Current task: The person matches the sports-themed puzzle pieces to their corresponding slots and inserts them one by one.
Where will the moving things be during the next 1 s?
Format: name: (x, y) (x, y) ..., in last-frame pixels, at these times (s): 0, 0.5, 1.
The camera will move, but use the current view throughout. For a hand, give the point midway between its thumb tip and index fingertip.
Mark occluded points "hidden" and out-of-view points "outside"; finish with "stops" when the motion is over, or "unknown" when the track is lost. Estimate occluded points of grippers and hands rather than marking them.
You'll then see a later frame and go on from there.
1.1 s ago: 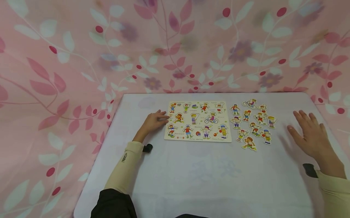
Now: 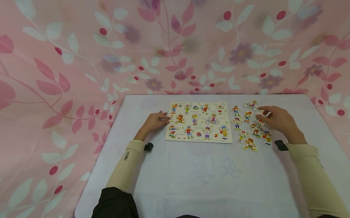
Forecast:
right hand: (256, 114) (248, 118) (247, 118)

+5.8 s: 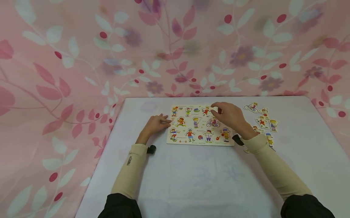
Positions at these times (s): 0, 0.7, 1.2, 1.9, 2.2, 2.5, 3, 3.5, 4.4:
puzzle piece of child in light green outfit: hidden (244, 138) (244, 138) (244, 139) (244, 139) (244, 139) (241, 135) (224, 125) (201, 109)
right hand: (210, 110) (234, 111) (241, 124) (245, 141) (244, 142) (245, 141) (243, 137) (224, 126) (201, 108)

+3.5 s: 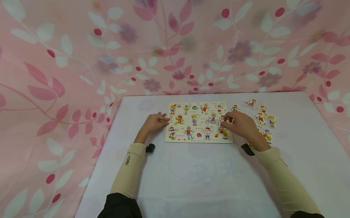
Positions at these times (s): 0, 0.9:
puzzle piece of child in light green outfit: (223, 122) (199, 107)
right hand: (223, 123) (199, 106)

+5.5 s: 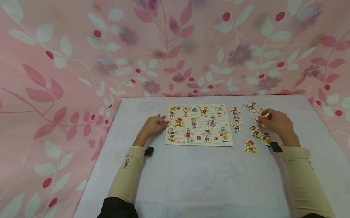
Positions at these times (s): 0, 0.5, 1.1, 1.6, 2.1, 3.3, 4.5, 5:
puzzle piece of football player in red shirt: (260, 122) (260, 121) (260, 121) (254, 118) (244, 116) (213, 110) (204, 111) (204, 111)
right hand: (260, 117) (262, 120) (262, 122) (256, 119) (244, 117) (214, 108) (204, 111) (204, 111)

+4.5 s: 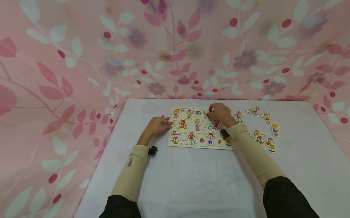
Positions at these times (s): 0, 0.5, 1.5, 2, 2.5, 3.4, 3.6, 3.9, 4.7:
puzzle piece of child in white shirt and red shorts: (266, 117) (266, 117) (266, 117) hidden hidden (268, 117) (268, 116) (267, 115) (257, 111)
right hand: (208, 114) (208, 114) (232, 111) (248, 112) (261, 114) (268, 118) (269, 118) (268, 116) (256, 112)

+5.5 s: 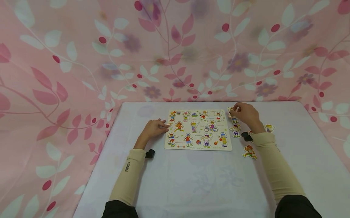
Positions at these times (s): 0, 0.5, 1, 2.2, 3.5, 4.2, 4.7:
puzzle piece of child in white shirt and red shorts: (232, 112) (222, 115) (219, 115) stops
right hand: (232, 112) (222, 115) (219, 116) (226, 124) (247, 149) (250, 154) (249, 154)

